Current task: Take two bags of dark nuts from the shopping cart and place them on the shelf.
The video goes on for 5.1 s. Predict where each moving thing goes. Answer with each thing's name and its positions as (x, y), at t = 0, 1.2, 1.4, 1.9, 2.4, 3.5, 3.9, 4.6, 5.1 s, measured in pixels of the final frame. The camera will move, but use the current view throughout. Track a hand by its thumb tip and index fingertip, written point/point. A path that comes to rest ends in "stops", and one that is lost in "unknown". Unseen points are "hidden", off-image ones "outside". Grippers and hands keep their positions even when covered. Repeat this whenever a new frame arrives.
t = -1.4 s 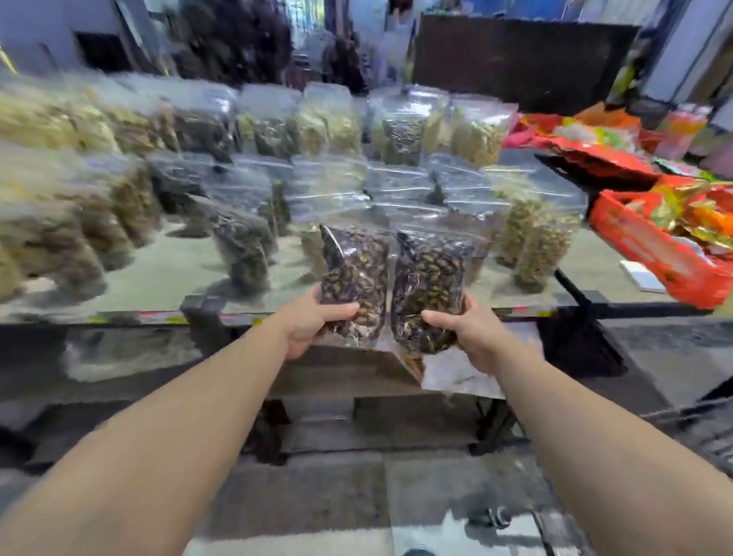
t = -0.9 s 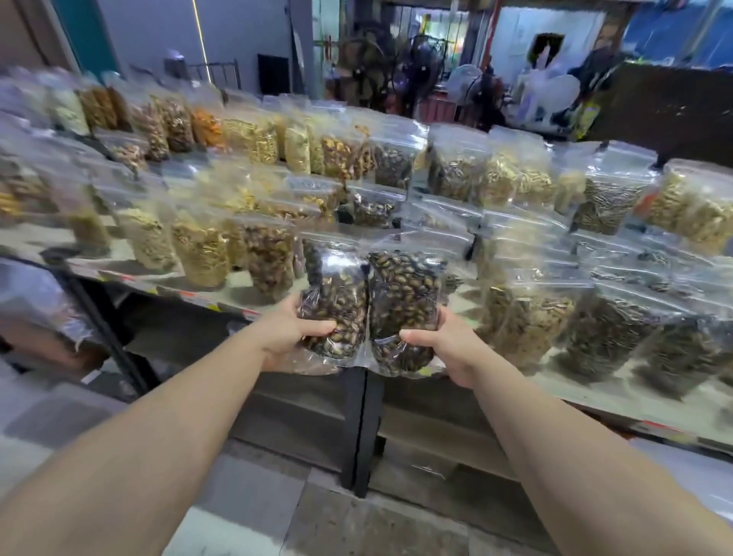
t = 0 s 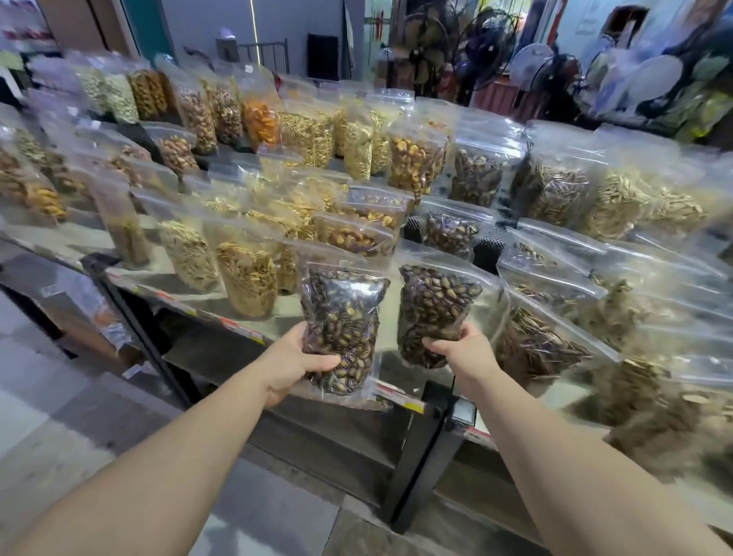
clear bag of dark nuts: (434, 310) (435, 277) (437, 274) (438, 266) (437, 250) (437, 250) (437, 250) (437, 250) hidden
clear bag of dark nuts: (342, 327) (362, 361) (368, 359) (371, 350) (387, 341) (426, 300) (427, 294) (418, 294) (418, 294)
left hand: (340, 364)/(335, 334) (341, 397)/(352, 359) (350, 395)/(357, 356) (353, 386)/(357, 350) (373, 375)/(379, 340) (417, 333)/(399, 303) (418, 330)/(387, 292) (425, 391)/(421, 353) outside
right hand: (423, 345)/(436, 328) (429, 314)/(440, 304) (431, 309)/(442, 298) (432, 298)/(443, 287) (461, 309)/(442, 326) (421, 318)/(444, 305) (420, 315)/(444, 303) (432, 405)/(474, 380) outside

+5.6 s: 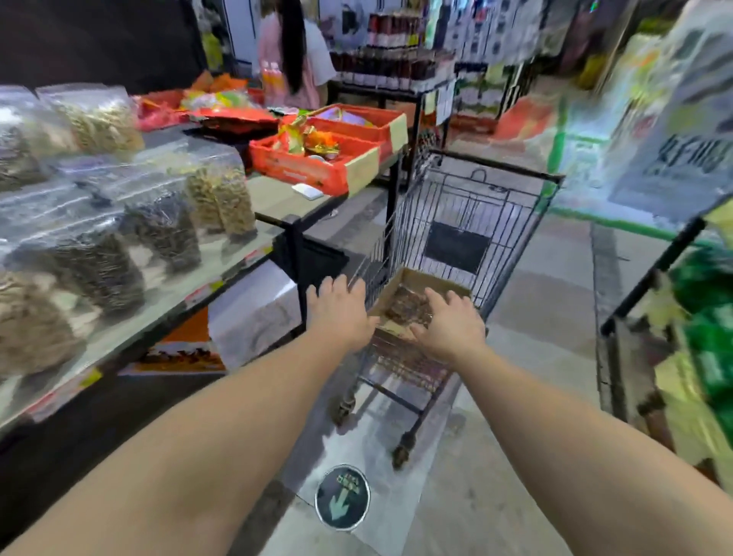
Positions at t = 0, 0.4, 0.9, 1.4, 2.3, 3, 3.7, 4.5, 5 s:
clear bag of dark nuts: (421, 314) (421, 314) (421, 314) (435, 306) (442, 316) (446, 228) (232, 277) outside outside
clear bag of dark nuts: (401, 305) (401, 305) (401, 305) (412, 303) (408, 319) (394, 235) (158, 314) outside outside
left hand: (378, 311)/(358, 276) (403, 267)/(391, 244) (417, 253)/(408, 240) (418, 280)/(407, 272) (415, 303)/(403, 304) (400, 237)/(397, 232) (180, 322)/(166, 315) outside outside
right hand: (410, 321)/(429, 284) (439, 276)/(453, 257) (440, 262)/(456, 254) (438, 289)/(448, 285) (431, 305)/(444, 316) (438, 235)/(447, 234) (244, 296)/(237, 280) outside outside

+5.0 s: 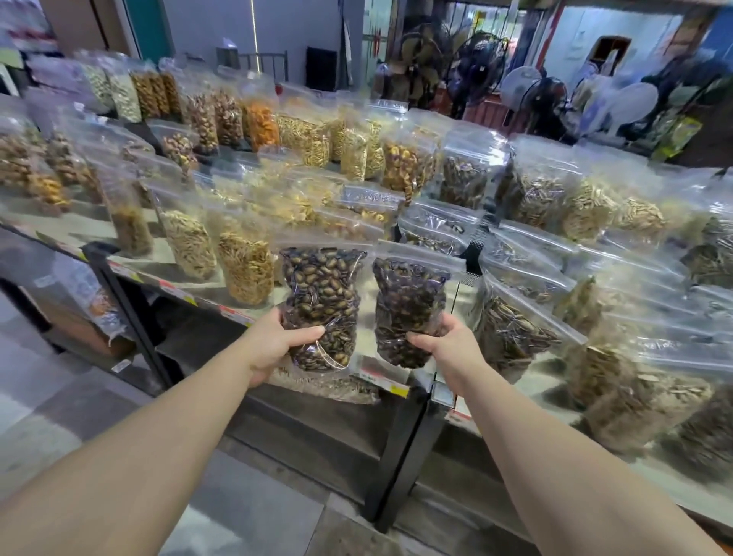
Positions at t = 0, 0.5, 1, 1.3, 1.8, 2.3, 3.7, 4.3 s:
clear bag of dark nuts: (409, 305) (407, 306) (413, 298) (413, 290) (409, 288) (413, 261) stops
clear bag of dark nuts: (322, 304) (323, 313) (331, 314) (332, 321) (338, 319) (393, 312) stops
left hand: (324, 335)/(316, 313) (329, 342)/(319, 319) (335, 339)/(327, 318) (329, 344)/(322, 322) (334, 344)/(327, 327) (390, 336)/(377, 315) (372, 352)/(357, 331) (369, 360)/(353, 327)
right hand: (406, 342)/(417, 318) (391, 337)/(409, 325) (399, 334)/(421, 318) (401, 326)/(421, 310) (396, 330)/(420, 312) (384, 360)/(400, 332) (396, 341)/(407, 327) (397, 334)/(409, 321)

